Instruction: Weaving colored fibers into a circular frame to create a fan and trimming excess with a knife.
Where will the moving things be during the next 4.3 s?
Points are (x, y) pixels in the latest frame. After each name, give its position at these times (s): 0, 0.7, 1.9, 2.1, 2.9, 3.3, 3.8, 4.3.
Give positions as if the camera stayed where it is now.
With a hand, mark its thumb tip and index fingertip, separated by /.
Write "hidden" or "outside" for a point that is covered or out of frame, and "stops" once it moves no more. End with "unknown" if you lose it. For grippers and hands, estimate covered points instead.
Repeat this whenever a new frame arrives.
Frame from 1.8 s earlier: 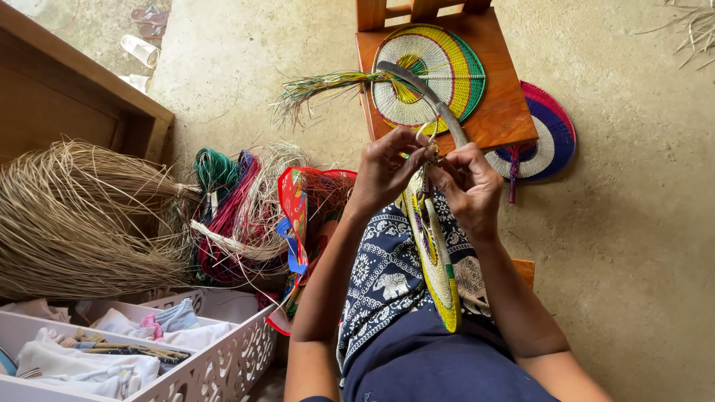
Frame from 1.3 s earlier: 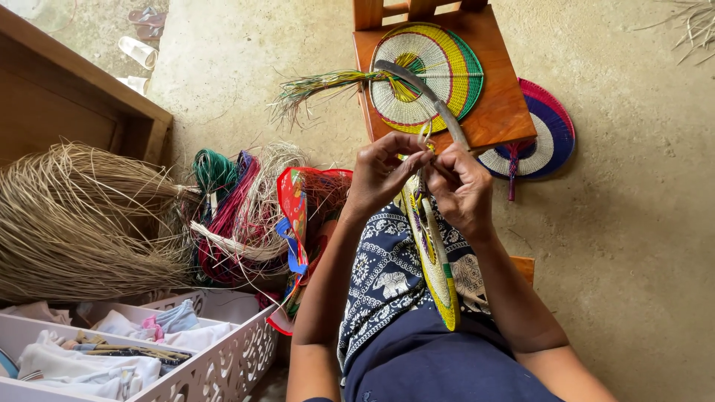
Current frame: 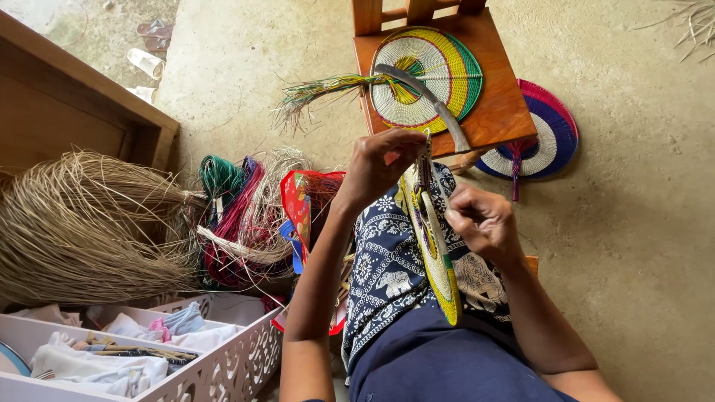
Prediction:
left hand: (419, 153)/(427, 139) (419, 152)/(422, 145) (397, 157)/(397, 158) (357, 162)/(379, 174) (398, 158)/(395, 157) (393, 158)/(391, 154) (392, 159)/(390, 157) (398, 164)/(400, 163)
right hand: (448, 211)/(452, 225) (438, 169)/(432, 155) (417, 164)/(418, 164) (416, 163)/(419, 163) (415, 162)/(414, 165) (413, 163)/(412, 168) (409, 165)/(406, 168) (405, 172)/(410, 166)

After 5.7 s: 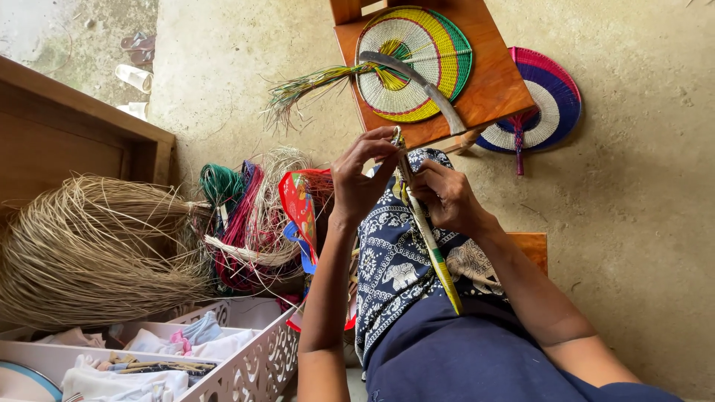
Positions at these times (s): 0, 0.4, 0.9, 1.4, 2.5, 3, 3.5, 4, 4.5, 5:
yellow, white and purple woven fan: (426, 228) (428, 228) (425, 228) (422, 228) (416, 230) stops
left hand: (401, 149)/(398, 151) (410, 163)/(406, 134) (396, 149)/(395, 145) (393, 151)/(390, 147) (393, 179)/(390, 179) (374, 166)/(367, 165) (368, 160)/(363, 162) (371, 161)/(369, 163) (371, 160)/(369, 164) (371, 156)/(368, 158)
right hand: (411, 185)/(412, 192) (429, 202)/(432, 211) (413, 166)/(404, 156) (406, 161)/(399, 157) (391, 160)/(389, 159) (388, 161)/(386, 161) (390, 158)/(388, 164) (389, 160)/(387, 165) (390, 159)/(388, 166) (385, 165)/(385, 161)

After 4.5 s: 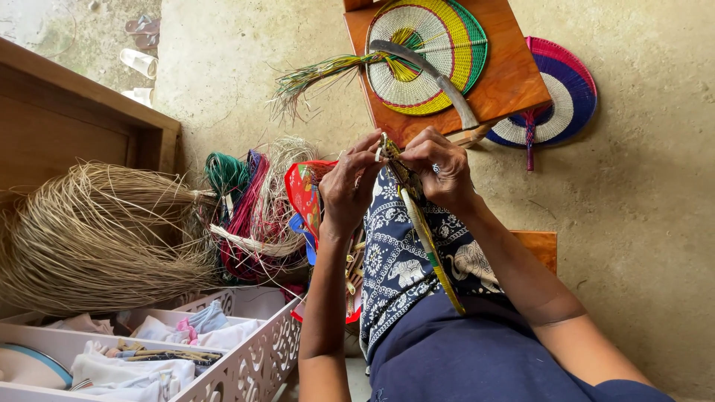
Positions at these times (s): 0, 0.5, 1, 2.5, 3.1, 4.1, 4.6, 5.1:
yellow, white and purple woven fan: (422, 228) (422, 226) (425, 225) (441, 225) (438, 226) (438, 225) (436, 228) (427, 228)
left hand: (383, 155)/(381, 159) (383, 151)/(380, 152) (392, 152)/(394, 154) (415, 154)/(408, 129) (416, 146)/(417, 126) (416, 151)/(413, 126) (404, 154)/(401, 136) (392, 150)/(388, 140)
right hand: (402, 154)/(400, 161) (397, 160)/(397, 156) (395, 161)/(403, 151) (444, 173)/(452, 165) (418, 137)/(424, 142) (426, 181)/(424, 182) (422, 157)/(414, 147) (404, 155)/(400, 150)

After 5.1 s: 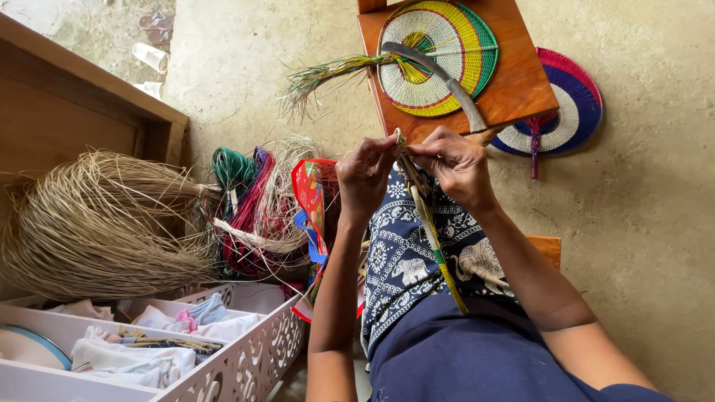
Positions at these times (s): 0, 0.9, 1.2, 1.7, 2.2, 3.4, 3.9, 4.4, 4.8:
left hand: (399, 149)/(396, 140) (392, 160)/(392, 143) (397, 164)/(393, 141) (392, 187)/(389, 157) (407, 177)/(400, 175) (429, 188)/(431, 187) (423, 179)/(431, 184) (435, 190)/(436, 195) (424, 192)/(427, 201)
right hand: (410, 155)/(406, 150) (407, 167)/(410, 166) (404, 172)/(408, 163) (396, 177)/(396, 174) (399, 183)/(401, 173) (438, 192)/(441, 172) (420, 249)/(406, 264) (441, 190)/(426, 193) (426, 184)/(421, 177)

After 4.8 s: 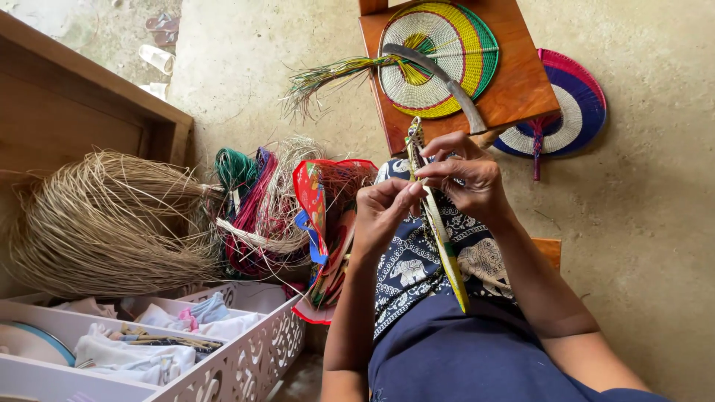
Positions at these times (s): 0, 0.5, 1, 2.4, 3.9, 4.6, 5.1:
yellow, white and purple woven fan: (438, 226) (434, 223) (437, 220) (443, 221) (454, 233) (486, 247) (461, 257)
left hand: (421, 185)/(424, 194) (416, 147)/(401, 126) (424, 155)/(414, 129) (429, 155)/(425, 130) (442, 136)/(432, 124) (429, 162)/(438, 136) (417, 160)/(413, 146)
right hand: (423, 177)/(418, 170) (431, 151)/(432, 154) (424, 147)/(428, 157) (427, 144)/(443, 153) (527, 83)/(508, 83) (475, 156)/(468, 144) (457, 184)/(448, 172)

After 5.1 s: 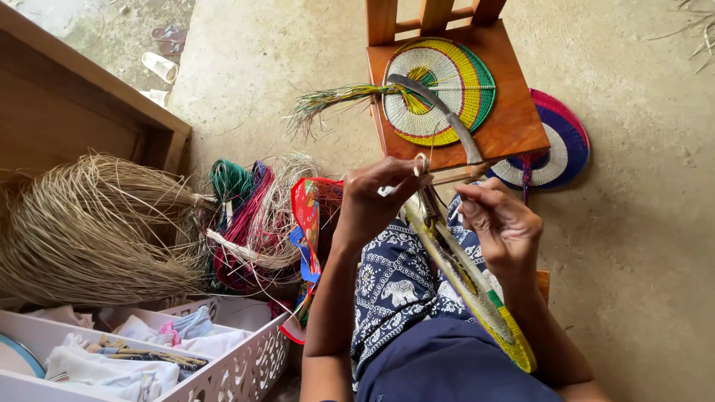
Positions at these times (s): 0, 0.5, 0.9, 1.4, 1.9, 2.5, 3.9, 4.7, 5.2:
yellow, white and purple woven fan: (464, 274) (475, 274) (489, 276) (501, 279) (496, 275) (489, 282) (486, 278) (496, 284) (500, 282)
left hand: (427, 178)/(425, 164) (448, 168)/(449, 175) (477, 168)/(478, 174) (492, 171)/(493, 176) (465, 168)/(472, 163) (462, 211)/(459, 207) (455, 179)/(453, 174) (472, 186)/(470, 185) (476, 181)/(475, 179)
right hand: (464, 203)/(456, 191) (464, 189)/(456, 176) (491, 188)/(481, 179) (501, 185)/(499, 187) (478, 184)/(481, 187) (465, 183)/(469, 186) (451, 196)/(467, 185) (470, 192)/(484, 192) (480, 186)/(480, 186)

